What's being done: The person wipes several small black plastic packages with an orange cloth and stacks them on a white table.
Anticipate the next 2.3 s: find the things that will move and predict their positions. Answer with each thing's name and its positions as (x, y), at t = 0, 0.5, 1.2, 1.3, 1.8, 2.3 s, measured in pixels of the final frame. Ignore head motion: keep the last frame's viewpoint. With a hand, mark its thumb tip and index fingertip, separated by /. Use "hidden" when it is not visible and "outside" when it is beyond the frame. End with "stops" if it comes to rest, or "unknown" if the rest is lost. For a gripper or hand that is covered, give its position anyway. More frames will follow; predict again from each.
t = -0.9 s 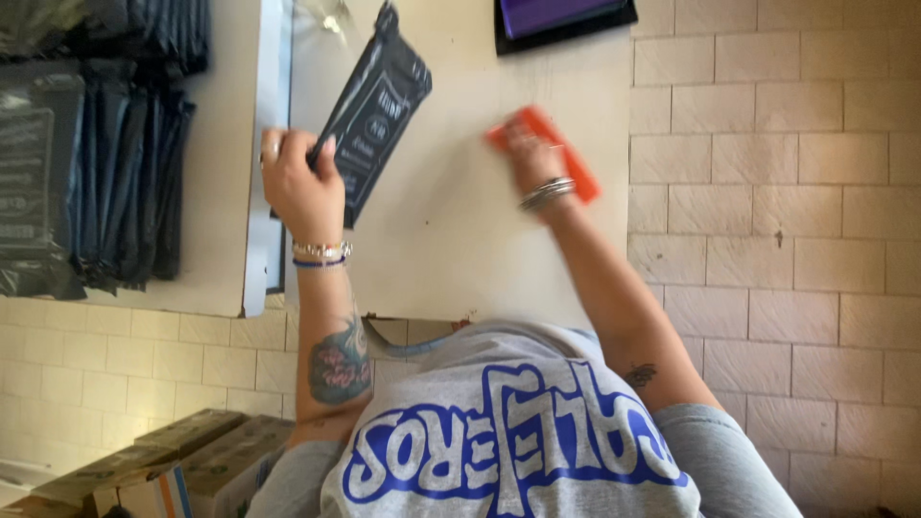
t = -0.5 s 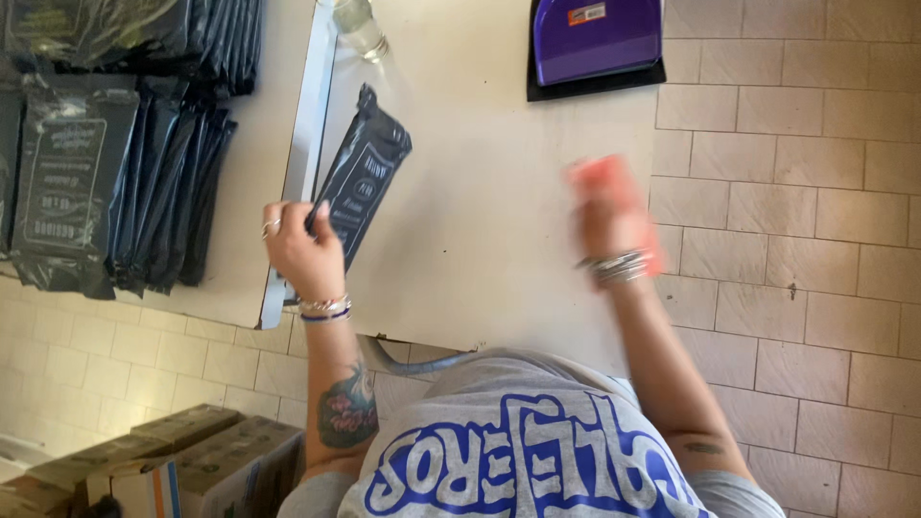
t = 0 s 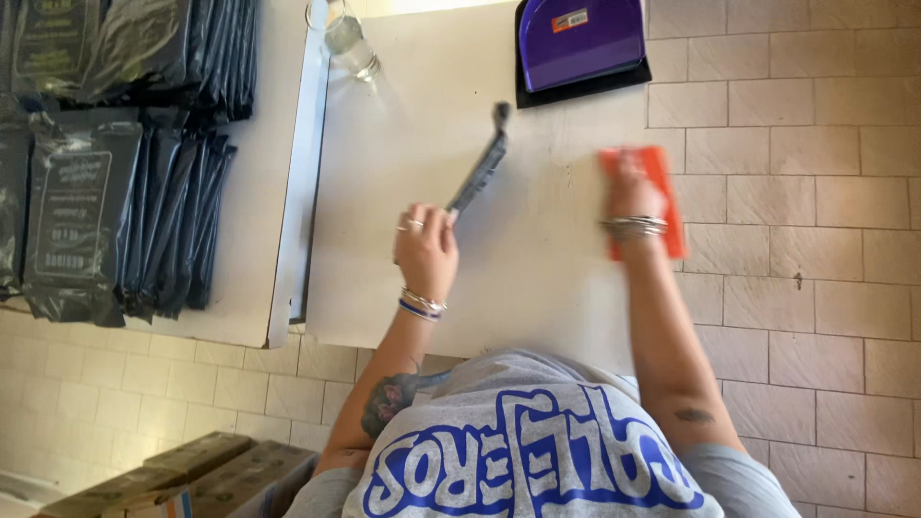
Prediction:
black plastic package: (479, 170) (529, 241) (525, 232) (525, 232) (527, 233) (520, 242)
orange cloth: (643, 199) (646, 229) (531, 289) (553, 295) (519, 248) (578, 196)
left hand: (449, 220)/(444, 222) (446, 268)/(453, 258) (462, 259)/(441, 232) (473, 270)/(449, 236) (499, 321)/(463, 243) (503, 322)/(461, 245)
right hand: (623, 198)/(624, 154) (643, 228)/(624, 200) (500, 330)/(487, 313) (524, 323)/(513, 304) (494, 250)/(482, 228) (568, 191)/(564, 166)

